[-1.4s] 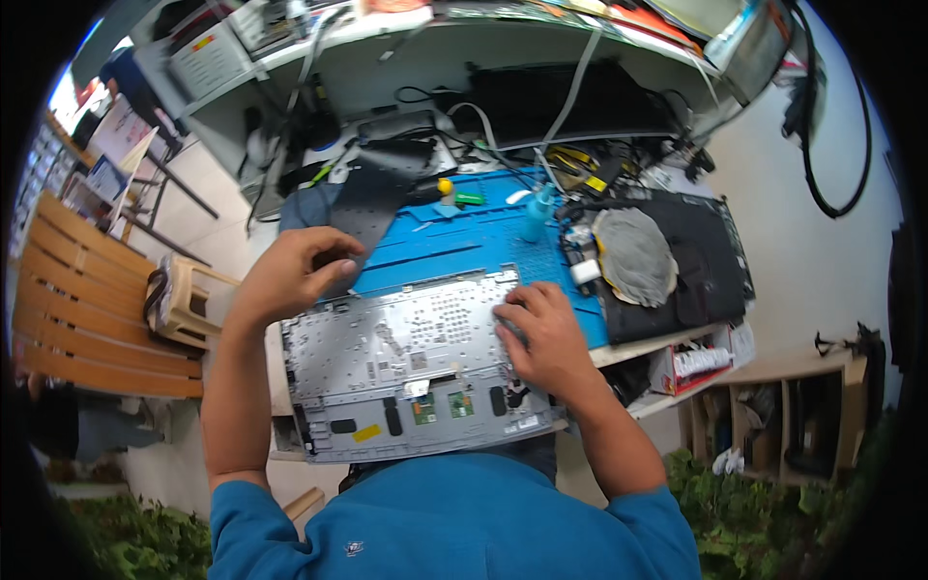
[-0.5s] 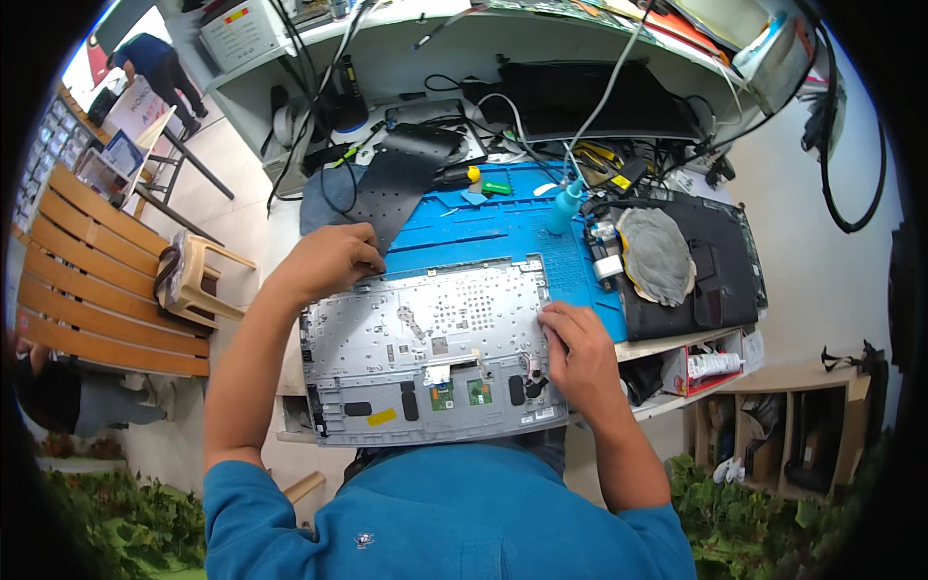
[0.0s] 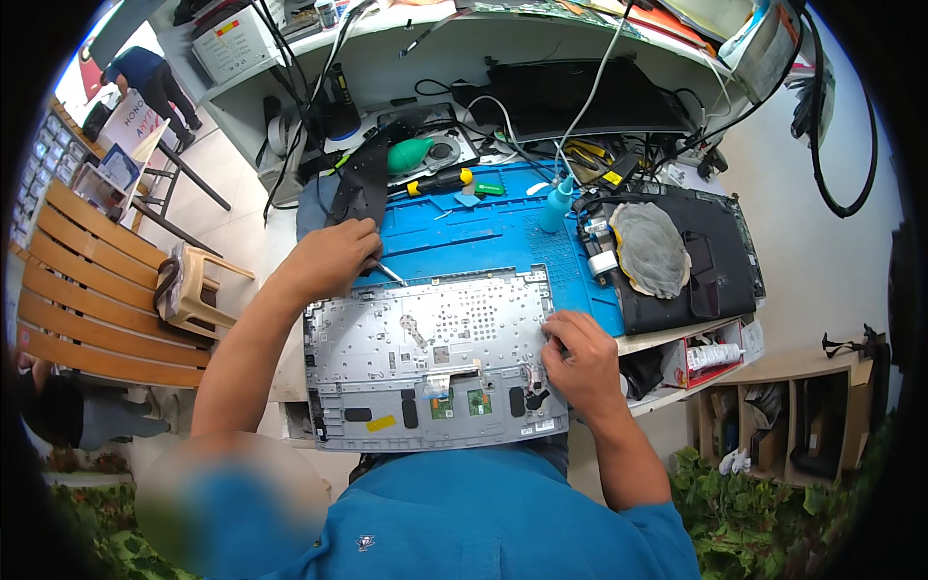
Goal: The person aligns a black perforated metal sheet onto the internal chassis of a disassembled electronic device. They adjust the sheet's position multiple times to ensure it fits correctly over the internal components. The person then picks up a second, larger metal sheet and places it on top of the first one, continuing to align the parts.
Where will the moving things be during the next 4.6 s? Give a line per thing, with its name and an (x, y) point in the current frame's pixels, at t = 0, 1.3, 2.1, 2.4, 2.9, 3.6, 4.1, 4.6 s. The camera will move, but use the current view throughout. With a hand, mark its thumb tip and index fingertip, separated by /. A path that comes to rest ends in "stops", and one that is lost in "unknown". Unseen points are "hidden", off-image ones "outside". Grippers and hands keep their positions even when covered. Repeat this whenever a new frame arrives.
black perforated sheet: (365, 177) (382, 194) (377, 209) stops
slim silver craft knife: (389, 273) (364, 214) (428, 266) hidden hidden hidden hidden (434, 220)
left hand: (369, 267)/(369, 258) (361, 209)/(363, 198) (425, 282)/(438, 273) (446, 287)/(470, 277) (464, 302)/(485, 293) (454, 305)/(472, 297) (442, 296)/(474, 296) (443, 286)/(478, 294)
right hand: (555, 341)/(550, 329) (548, 320)/(542, 309) (519, 312)/(517, 291) (514, 312)/(514, 286) (518, 320)/(515, 287) (519, 321)/(512, 291) stops

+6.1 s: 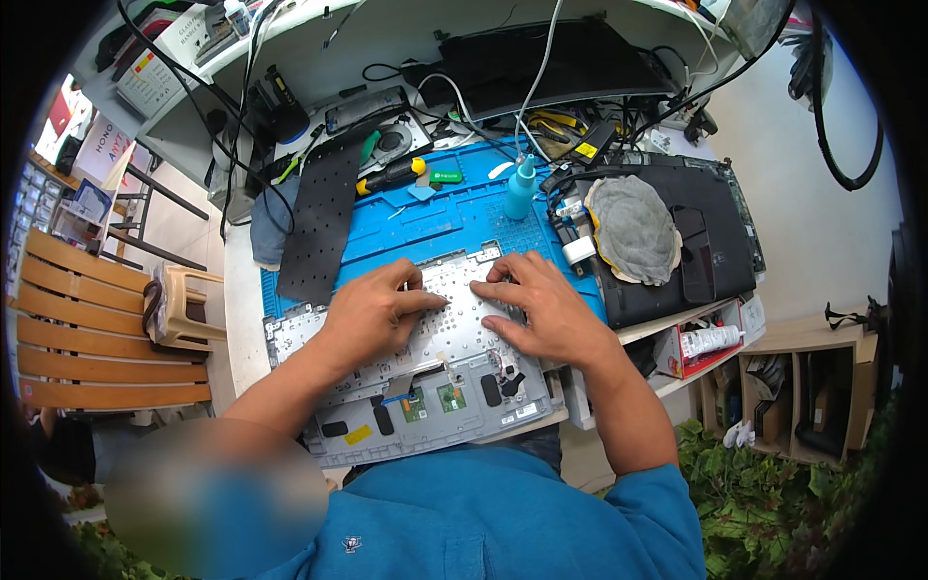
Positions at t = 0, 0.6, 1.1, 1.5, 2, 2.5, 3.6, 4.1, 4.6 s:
left hand: (412, 313)/(441, 304) (416, 315)/(442, 304) (417, 317)/(443, 305) (418, 317)/(442, 305) (412, 310)/(443, 302) (408, 296)/(446, 297) (407, 303)/(442, 301) (411, 282)/(444, 286) (416, 296)/(441, 286)

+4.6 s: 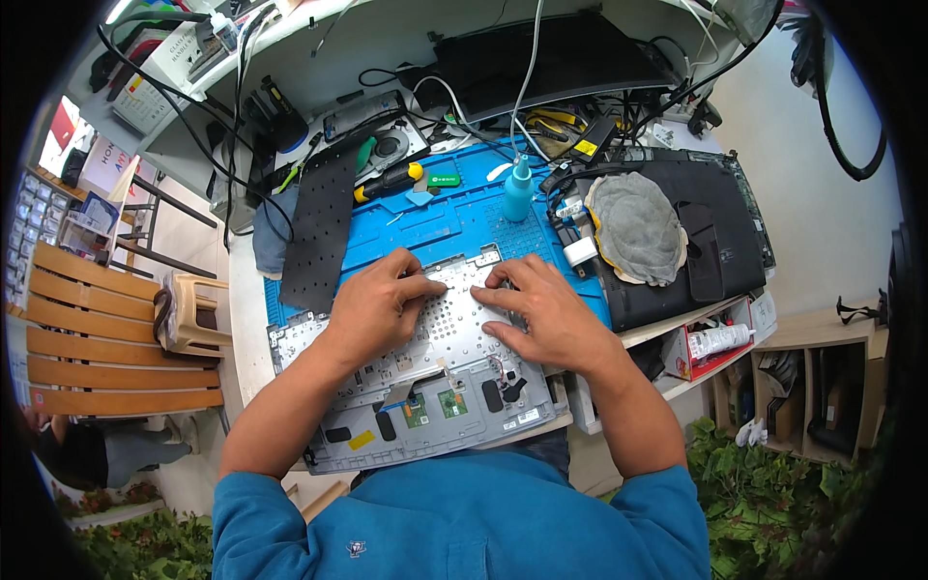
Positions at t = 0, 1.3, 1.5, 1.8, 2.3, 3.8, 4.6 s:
slim silver craft knife: hidden hidden hidden (391, 238) hidden hidden (476, 243)
left hand: (418, 301)/(442, 291) (458, 284)/(477, 275) (455, 280)/(476, 274) (454, 278)/(481, 273) (455, 293)/(483, 285) (445, 279)/(456, 272) (479, 266)/(472, 243)
right hand: (491, 330)/(477, 296) (498, 308)/(507, 274) (499, 309)/(508, 274) (498, 307)/(507, 274) (498, 309)/(507, 275) (501, 309)/(507, 274) (508, 275)/(511, 261)

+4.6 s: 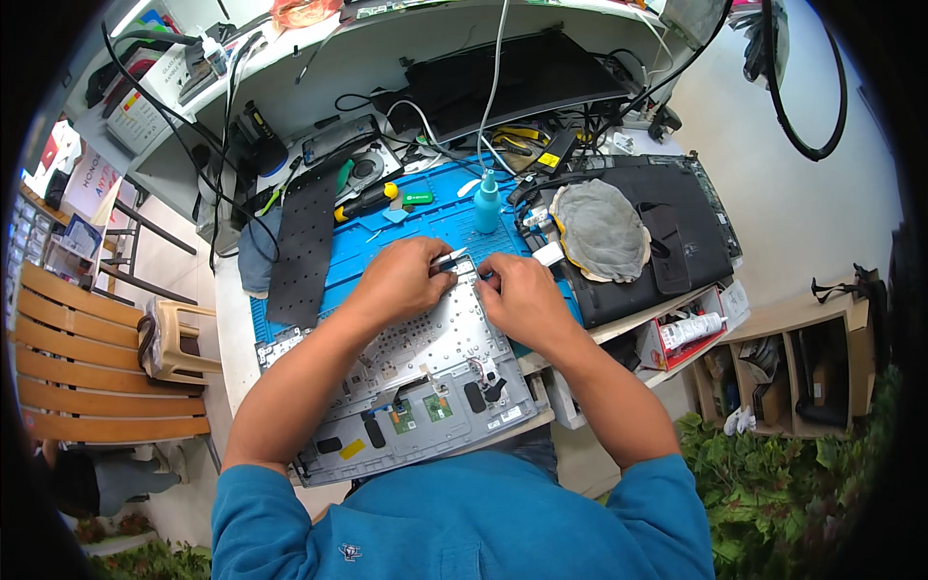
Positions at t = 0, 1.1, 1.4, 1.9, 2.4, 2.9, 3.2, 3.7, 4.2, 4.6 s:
silver metal keyboard backplate: (399, 339) (403, 337) (395, 334) (381, 344) (362, 348) (369, 353) (352, 361) (361, 354) (338, 363) (334, 365)
slim silver craft knife: (450, 257) (445, 239) (442, 232) (436, 232) (242, 311) (249, 366) (282, 389) hidden hidden hidden
left hand: (453, 278)/(446, 257) (463, 272)/(454, 265) (461, 261)/(457, 263) (454, 254)/(455, 244) (262, 332)/(261, 309) (279, 390)/(262, 358) (321, 428)/(286, 379) (322, 422)/(290, 400) stops
right hand: (481, 285)/(483, 271) (477, 289)/(478, 268) (481, 292)/(478, 267) (475, 278)/(480, 263) (481, 276)/(488, 259) (491, 261)/(492, 249) (493, 263)/(492, 250) (433, 298)/(440, 265) (393, 411)/(362, 312) (385, 398)/(366, 312)

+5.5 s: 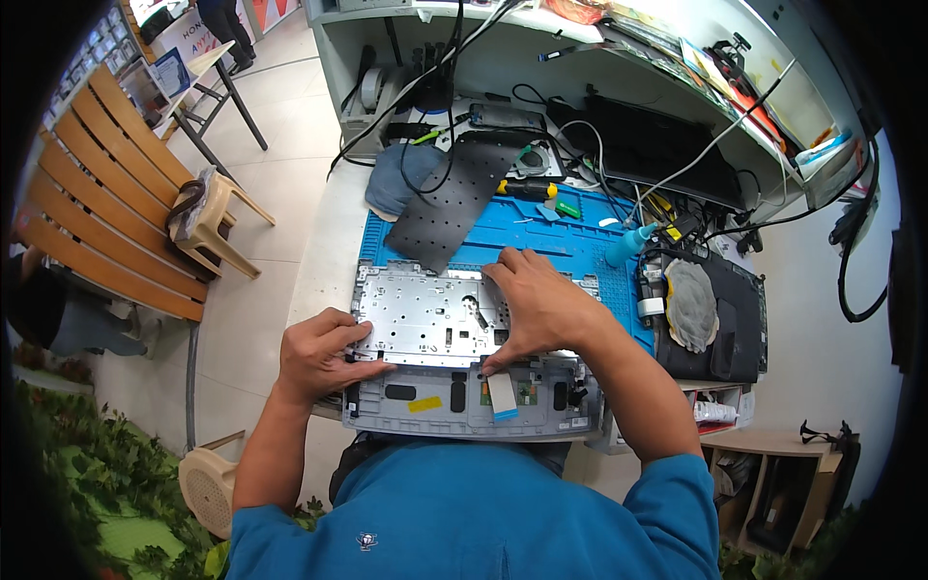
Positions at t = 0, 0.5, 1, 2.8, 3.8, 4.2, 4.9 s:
silver metal keyboard backplate: (473, 318) (472, 319) (469, 319) (471, 318) (485, 267) (605, 241) (707, 291)
slim silver craft knife: hidden hidden hidden hidden (304, 276) (310, 263) (320, 242)
left hand: (389, 363)/(366, 329) (388, 366)/(367, 330) (356, 285)/(366, 279) (354, 282)/(368, 269) (302, 279)/(313, 263) (301, 278)/(312, 262) (318, 250)/(328, 230)
right hand: (493, 375)/(493, 274) (496, 374)/(488, 275) (497, 373)/(489, 277) (493, 372)/(491, 279) (500, 312)/(490, 207) (589, 302)/(671, 183) (738, 345)/(751, 273)

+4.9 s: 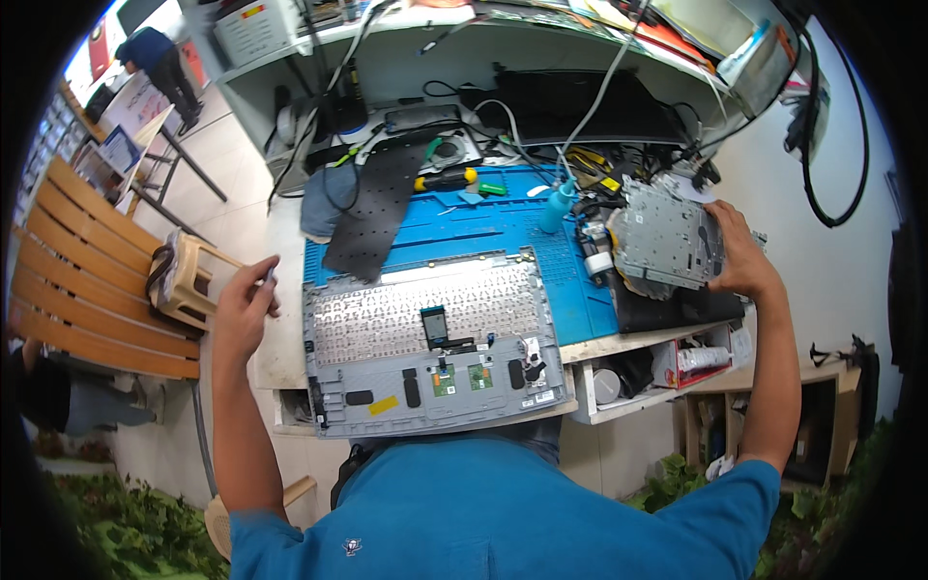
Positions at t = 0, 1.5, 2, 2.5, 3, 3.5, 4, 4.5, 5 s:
black perforated sheet: (378, 206) (378, 206) (378, 206) (378, 206) (378, 206) (371, 209) (392, 204) (370, 234) (377, 255)
slim silver craft knife: (270, 275) (299, 250) (293, 264) (293, 264) (293, 264) hidden hidden hidden hidden
left hand: (271, 283)/(276, 263) (297, 269)/(293, 253) (348, 336)/(352, 317) (339, 357)/(341, 339) (359, 285)/(341, 260) (362, 245)/(341, 211) (340, 219)/(339, 195) (360, 202)/(379, 191) (276, 229)/(269, 196)
right hand: (714, 284)/(708, 206) (680, 269)/(670, 244) (491, 340)/(487, 306) (490, 352)/(481, 308) (494, 342)/(494, 301) (518, 346)/(521, 309) (490, 297)/(490, 228) (396, 214)/(398, 176) (494, 209)/(497, 203)

